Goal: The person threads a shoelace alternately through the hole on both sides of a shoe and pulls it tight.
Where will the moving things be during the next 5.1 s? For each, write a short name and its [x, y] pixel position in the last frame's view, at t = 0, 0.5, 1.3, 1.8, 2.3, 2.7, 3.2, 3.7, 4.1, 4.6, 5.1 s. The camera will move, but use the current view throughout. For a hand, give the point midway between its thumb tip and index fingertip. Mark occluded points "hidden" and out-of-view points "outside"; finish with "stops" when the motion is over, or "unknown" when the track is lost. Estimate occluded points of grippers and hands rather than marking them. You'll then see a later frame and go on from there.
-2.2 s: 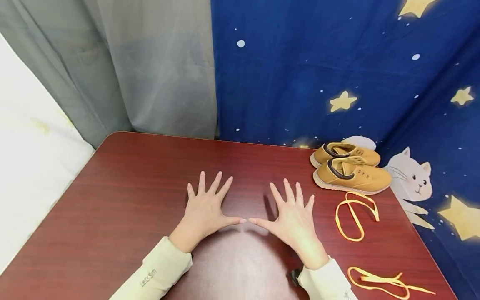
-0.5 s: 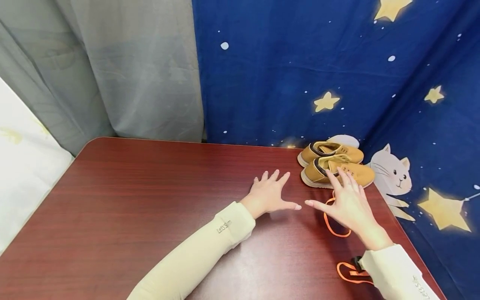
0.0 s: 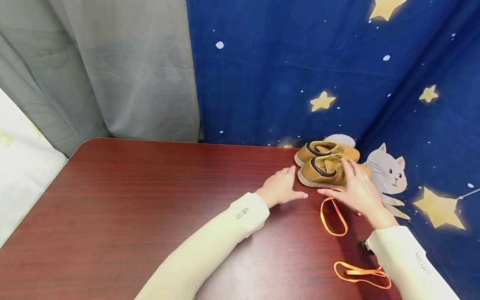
tan leather shoe: [334, 172] [336, 169] [336, 169] [335, 170] [332, 169] [323, 174] [287, 190] [244, 209] [232, 214] stops
left hand: [297, 180] [305, 175] [311, 172] [309, 173] [304, 172] [291, 175] [256, 190] [213, 212] [199, 219] [200, 217] [224, 206]
right hand: [328, 175] [334, 169] [328, 172] [327, 174] [325, 173] [314, 177] [278, 192] [237, 212] [224, 218] [222, 216] [295, 191]

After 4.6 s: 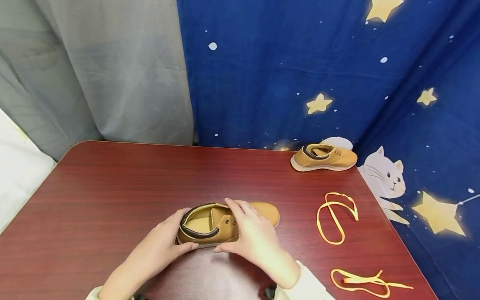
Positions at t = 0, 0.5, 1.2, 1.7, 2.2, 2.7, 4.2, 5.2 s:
yellow-orange shoelace: [335, 217] [335, 217] [335, 217] [334, 216] [335, 216] [326, 210] [320, 245] [308, 250]
left hand: [192, 226] [218, 214] [236, 223] [235, 226] stops
right hand: [217, 223] [292, 196] [347, 201] [349, 201] [351, 204] [348, 181] [249, 230] [236, 241]

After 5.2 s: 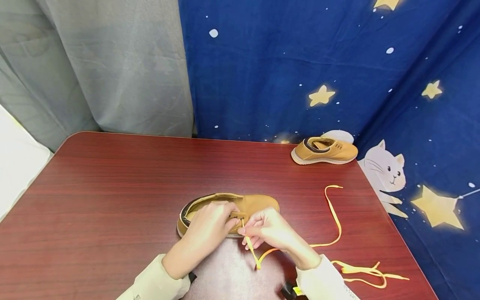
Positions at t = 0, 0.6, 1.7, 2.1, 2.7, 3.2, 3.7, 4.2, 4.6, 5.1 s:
yellow-orange shoelace: [312, 245] [311, 245] [285, 246] [284, 245] [274, 244] [262, 237] [245, 225] stops
left hand: [232, 220] [232, 220] [235, 210] [240, 216] [236, 194] [221, 181] [149, 152] [188, 163] [232, 195] [237, 208]
right hand: [236, 235] [235, 231] [241, 221] [240, 223] [240, 226] [241, 226] [241, 226] [243, 217] [239, 197] [235, 196]

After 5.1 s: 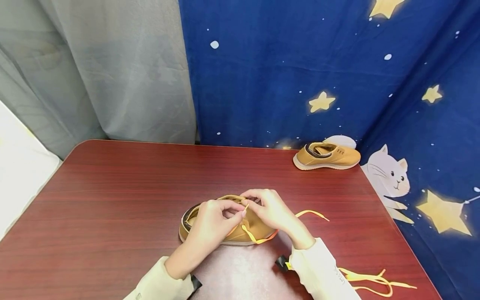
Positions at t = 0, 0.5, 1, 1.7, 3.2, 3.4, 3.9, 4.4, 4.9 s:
yellow-orange shoelace: [247, 230] [247, 230] [247, 230] [248, 230] [245, 228] [244, 228] [244, 227] [240, 212] [241, 203]
left hand: [238, 213] [234, 212] [231, 212] [233, 211] [228, 202] stops
right hand: [236, 202] [237, 201] [236, 203] [236, 202] [235, 197] [238, 191] [246, 157] [256, 122] [267, 104]

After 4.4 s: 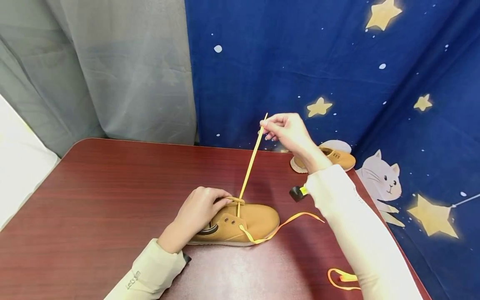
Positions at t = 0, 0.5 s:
right hand: [256, 125] [267, 108]

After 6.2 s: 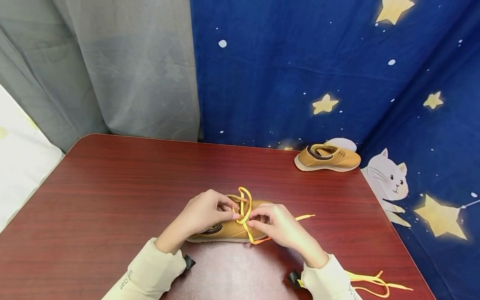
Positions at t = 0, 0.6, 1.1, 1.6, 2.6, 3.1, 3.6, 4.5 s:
left hand: [234, 215] [229, 210] [232, 209] [229, 200] [199, 166] [186, 156] [203, 167] [206, 177]
right hand: [243, 224] [243, 224] [240, 216] [241, 221] [241, 220] [240, 221] [243, 216] [288, 213]

